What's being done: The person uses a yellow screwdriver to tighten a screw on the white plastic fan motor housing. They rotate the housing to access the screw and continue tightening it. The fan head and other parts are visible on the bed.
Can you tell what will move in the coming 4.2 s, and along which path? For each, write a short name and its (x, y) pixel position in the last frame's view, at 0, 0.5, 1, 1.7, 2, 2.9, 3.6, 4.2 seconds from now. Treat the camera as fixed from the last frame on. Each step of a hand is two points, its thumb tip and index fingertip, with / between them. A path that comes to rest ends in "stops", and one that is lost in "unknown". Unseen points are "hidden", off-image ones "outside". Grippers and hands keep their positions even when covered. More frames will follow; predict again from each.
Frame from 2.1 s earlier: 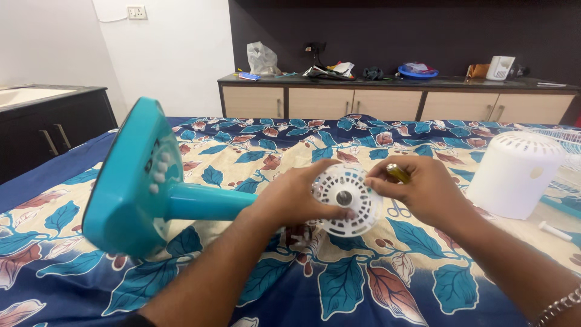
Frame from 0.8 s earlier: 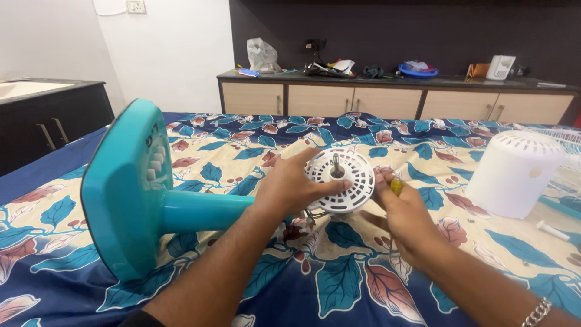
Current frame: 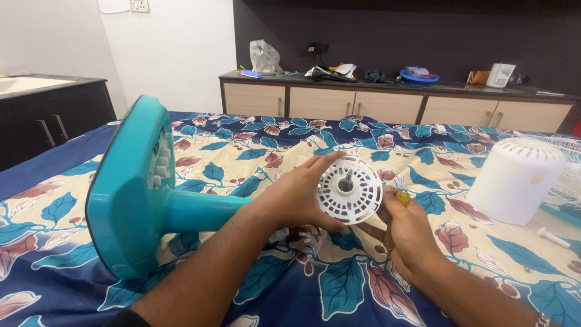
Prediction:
yellow screwdriver: (399, 207) (402, 207) (416, 194) (402, 189) (394, 187) (394, 190) (397, 215) (381, 218)
right hand: (390, 188)/(373, 191) (393, 189)/(376, 192) (399, 179)/(387, 183) (372, 193)/(372, 186) (363, 192)/(367, 186) (365, 190)/(368, 185) (361, 214)/(361, 206) (355, 218)/(355, 210)

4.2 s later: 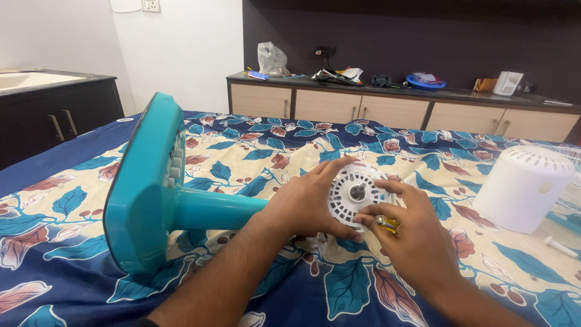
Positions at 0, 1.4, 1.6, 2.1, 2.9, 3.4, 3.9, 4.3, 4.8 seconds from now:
yellow screwdriver: (389, 223) (384, 210) (385, 206) (394, 203) (300, 224) (342, 206) (411, 226) (393, 265) (401, 211)
left hand: (353, 244)/(350, 159) (353, 245)/(351, 158) (354, 247)/(352, 158) (352, 247)/(352, 160) (332, 223)/(349, 153) (344, 237)/(352, 155) (347, 244)/(346, 156) stops
right hand: (362, 223)/(362, 214) (355, 213)/(370, 206) (362, 212)/(375, 205) (356, 222)/(386, 208) (265, 239)/(303, 188) (307, 215)/(318, 216) (378, 239)/(387, 237) (368, 278)/(367, 269) (367, 213)/(364, 213)

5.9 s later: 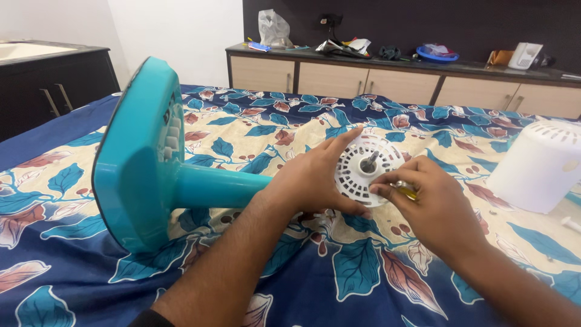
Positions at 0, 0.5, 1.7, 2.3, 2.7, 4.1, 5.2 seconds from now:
yellow screwdriver: (407, 190) (397, 186) (397, 191) (409, 203) (404, 200) (434, 194) (418, 173)
right hand: (374, 191)/(379, 184) (364, 188)/(377, 182) (369, 189)/(373, 179) (380, 201)/(379, 186) (371, 196)/(376, 187) (467, 137)/(426, 156) (409, 164)/(411, 166)

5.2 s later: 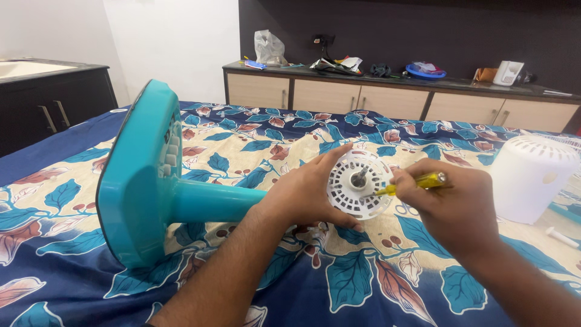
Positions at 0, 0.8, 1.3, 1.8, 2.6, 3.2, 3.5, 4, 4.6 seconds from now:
yellow screwdriver: (404, 186) (404, 190) (382, 173) (381, 177) (380, 183) (385, 187) (381, 189) (375, 181) (380, 183)
right hand: (395, 178)/(398, 179) (393, 185)/(394, 184) (355, 182)/(368, 141) (341, 191)/(330, 160) (390, 186)/(384, 162) (388, 201)/(380, 168) (371, 204)/(367, 170) (370, 203)/(364, 164) (372, 199)/(368, 167)

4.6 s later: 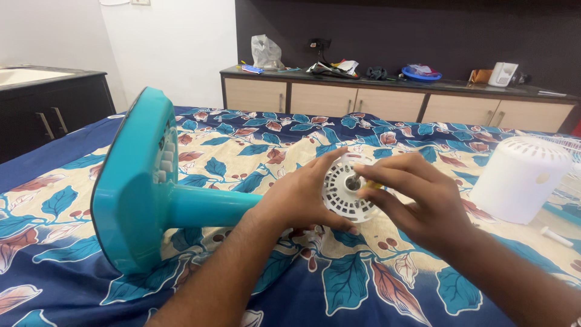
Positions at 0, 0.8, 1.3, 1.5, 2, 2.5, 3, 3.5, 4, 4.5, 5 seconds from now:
round white slotted motor housing: (354, 187) (346, 175) stops
yellow screwdriver: (372, 185) (367, 170) (356, 173) (363, 177) (366, 177) (361, 182) (355, 181) (359, 186) (365, 179) (368, 173) (351, 186)
left hand: (349, 236)/(342, 147) (347, 219)/(330, 136) (345, 217)/(329, 137) (345, 217)/(326, 137) (345, 223)/(327, 140) (343, 220)/(327, 137) stops
right hand: (365, 200)/(360, 169) (358, 177)/(360, 150) (350, 184)/(351, 163) (356, 185)/(359, 165) (376, 174)/(372, 160) (366, 184)/(360, 163) (344, 194)/(354, 171) (362, 188)/(361, 169) (364, 181)/(368, 164) (360, 180)/(371, 161) (361, 191)/(347, 173)

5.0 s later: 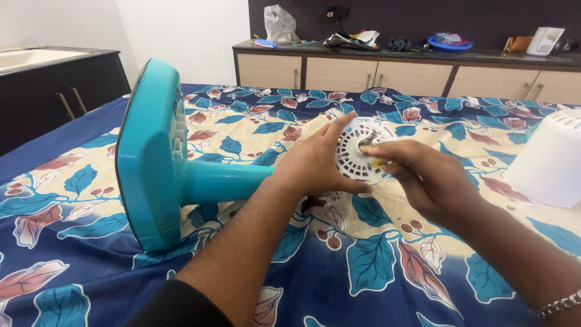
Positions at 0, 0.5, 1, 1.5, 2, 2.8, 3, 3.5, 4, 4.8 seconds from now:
teal table fan body: (184, 182) (183, 184) (206, 182) (202, 187) (201, 186) (185, 192) (181, 195) (185, 193) stops
round white slotted motor housing: (367, 150) (366, 151) (376, 171) (371, 179) (370, 179) (374, 169) (373, 167) (374, 161) stops
yellow screwdriver: (379, 163) (390, 151) (381, 185) (384, 199) (379, 199) (406, 163) (409, 163) (424, 149) (411, 158) (403, 163)
small metal screw: (369, 168) (369, 169) hidden hidden hidden (379, 185) (378, 182) (377, 177) (378, 178) hidden
left hand: (365, 198)/(348, 113) (367, 200)/(351, 113) (365, 207)/(375, 136) (347, 221)/(386, 138) (341, 227)/(392, 145) (351, 211)/(374, 123) (351, 211)/(369, 122) (354, 205)/(368, 116) stops
right hand: (390, 168)/(375, 148) (385, 160)/(395, 137) (377, 200)/(386, 176) (386, 220)/(386, 196) (384, 222)/(385, 199) (399, 174)/(412, 146) (401, 173)/(420, 141) (431, 149)/(439, 119) (413, 163)/(414, 135) (397, 174)/(411, 149)

